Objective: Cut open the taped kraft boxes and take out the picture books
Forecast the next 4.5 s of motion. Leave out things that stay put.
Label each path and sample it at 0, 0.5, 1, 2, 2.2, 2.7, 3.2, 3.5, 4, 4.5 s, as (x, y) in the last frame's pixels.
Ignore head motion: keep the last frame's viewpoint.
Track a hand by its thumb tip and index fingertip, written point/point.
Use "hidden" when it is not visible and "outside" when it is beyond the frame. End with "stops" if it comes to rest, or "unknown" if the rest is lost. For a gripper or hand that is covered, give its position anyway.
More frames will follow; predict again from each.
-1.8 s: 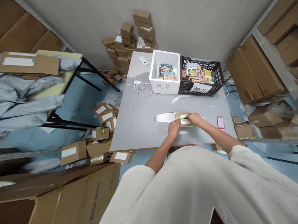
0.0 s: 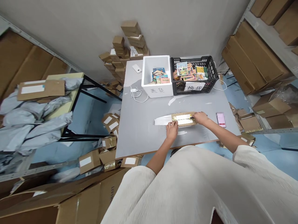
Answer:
black and yellow utility knife: (192, 118) (195, 117) (198, 116) (201, 117) (202, 117) (204, 116) (201, 115) (198, 115) (200, 117) (202, 119)
left hand: (177, 126)/(178, 122) (177, 126)/(178, 122) (177, 126)/(178, 122) (189, 124)/(190, 119) stops
right hand: (195, 118)/(195, 118) (198, 118)/(198, 118) (201, 117)/(200, 118) (205, 119)/(203, 118) (205, 119)/(203, 119) (205, 118)/(203, 117) (203, 116)/(201, 116) (201, 115)/(199, 116) (201, 119)/(204, 121) (203, 121)/(204, 123)

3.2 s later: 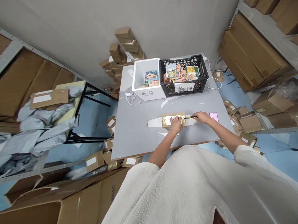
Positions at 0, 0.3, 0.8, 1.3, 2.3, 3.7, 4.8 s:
black and yellow utility knife: (191, 117) (189, 117) (191, 119) (193, 121) (194, 121) (191, 118) (181, 115)
left hand: (182, 126)/(182, 120) (182, 126)/(182, 120) (182, 126)/(182, 120) (182, 125)/(182, 120) (178, 120)/(181, 115) (178, 121)/(179, 114) (171, 127)/(171, 124)
right hand: (194, 118)/(193, 118) (191, 117)/(191, 118) (191, 121)/(194, 123) (193, 123)/(196, 125) (194, 123)/(192, 120) (193, 120)/(191, 116) (182, 117)/(182, 116)

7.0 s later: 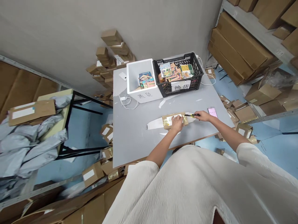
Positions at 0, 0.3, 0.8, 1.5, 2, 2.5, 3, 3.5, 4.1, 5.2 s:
small taped kraft box: (175, 120) (175, 120) (175, 120) (175, 120) (175, 119) (175, 120) (175, 120) (176, 119) (175, 120) (179, 114)
black and yellow utility knife: (193, 114) (191, 116) (191, 116) (193, 117) (191, 115) (193, 119) (194, 119) (195, 112) (187, 115) (190, 114)
left hand: (182, 125)/(183, 119) (182, 125)/(184, 119) (182, 125)/(184, 119) (182, 125)/(184, 118) (179, 119)/(181, 112) (178, 120)/(180, 114) (178, 119)/(179, 112) (178, 119)/(179, 113) (173, 128)/(168, 118) (174, 124)/(169, 115)
right hand: (194, 117)/(193, 117) (193, 115)/(192, 116) (192, 118)/(193, 119) (193, 119)/(195, 121) (194, 116)/(192, 117) (195, 121)/(192, 118) (194, 121)/(192, 117) (196, 115)/(195, 112) (187, 118)/(186, 116) (191, 117)/(192, 116)

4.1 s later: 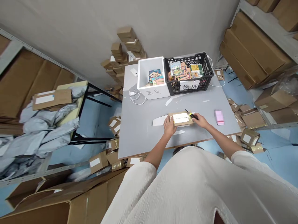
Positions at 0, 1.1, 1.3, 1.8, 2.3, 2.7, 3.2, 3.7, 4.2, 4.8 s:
small taped kraft box: (181, 118) (185, 113) (185, 112) (187, 118) (185, 114) (184, 114) (183, 113) (183, 113) (183, 115) (185, 115)
black and yellow utility knife: (193, 115) (196, 114) (197, 113) (199, 111) (194, 108) (186, 112) (184, 111) (183, 111) (182, 112) (186, 112)
left hand: (177, 126)/(173, 116) (179, 123)/(175, 114) (178, 120)/(174, 113) (177, 116)/(174, 115) (178, 122)/(180, 115) (179, 125)/(181, 116) stops
right hand: (192, 118)/(192, 116) (197, 117)/(197, 116) (197, 116)/(197, 115) (197, 112)/(198, 112) (196, 110)/(194, 109) (186, 113)/(186, 114) (185, 112)/(185, 112) (184, 112)/(184, 113) (183, 113)/(185, 114) (186, 113)/(187, 114)

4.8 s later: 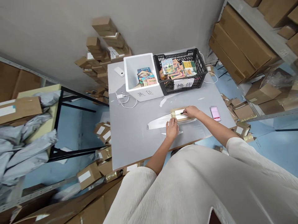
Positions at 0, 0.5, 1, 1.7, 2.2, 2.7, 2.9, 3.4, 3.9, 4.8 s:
black and yellow utility knife: (183, 113) (187, 112) (192, 110) (203, 106) (203, 108) (197, 113) (194, 112) (196, 113) (195, 115) (198, 115)
left hand: (177, 126)/(177, 117) (177, 125)/(177, 117) (177, 125)/(177, 117) (178, 121)/(177, 117) (189, 118)/(188, 112) (185, 121)/(185, 115) (184, 122)/(184, 116) (185, 121)/(185, 115) (185, 121)/(185, 113) (182, 115)/(184, 109)
right hand: (183, 113)/(184, 114) (188, 112)/(189, 113) (194, 111)/(194, 112) (205, 107)/(206, 109) (205, 110)/(205, 111) (199, 114)/(197, 114) (198, 112)/(195, 113) (198, 115)/(198, 117) (196, 116)/(197, 119) (199, 118)/(197, 115)

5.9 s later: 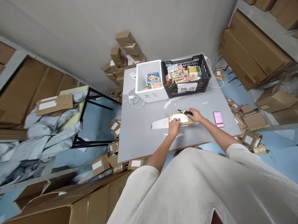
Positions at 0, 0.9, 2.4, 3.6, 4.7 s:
small taped kraft box: (181, 119) (182, 112) (181, 118) stops
black and yellow utility knife: (186, 112) (191, 112) (197, 117) (199, 120) (199, 118)
left hand: (181, 125)/(180, 119) (187, 118)/(183, 110) (186, 124)/(187, 119) (183, 118)/(186, 113) (184, 118)/(185, 112)
right hand: (188, 115)/(188, 112) (191, 115)/(192, 116) (198, 119)/(200, 121) (200, 123)/(198, 120) (200, 121)/(199, 117)

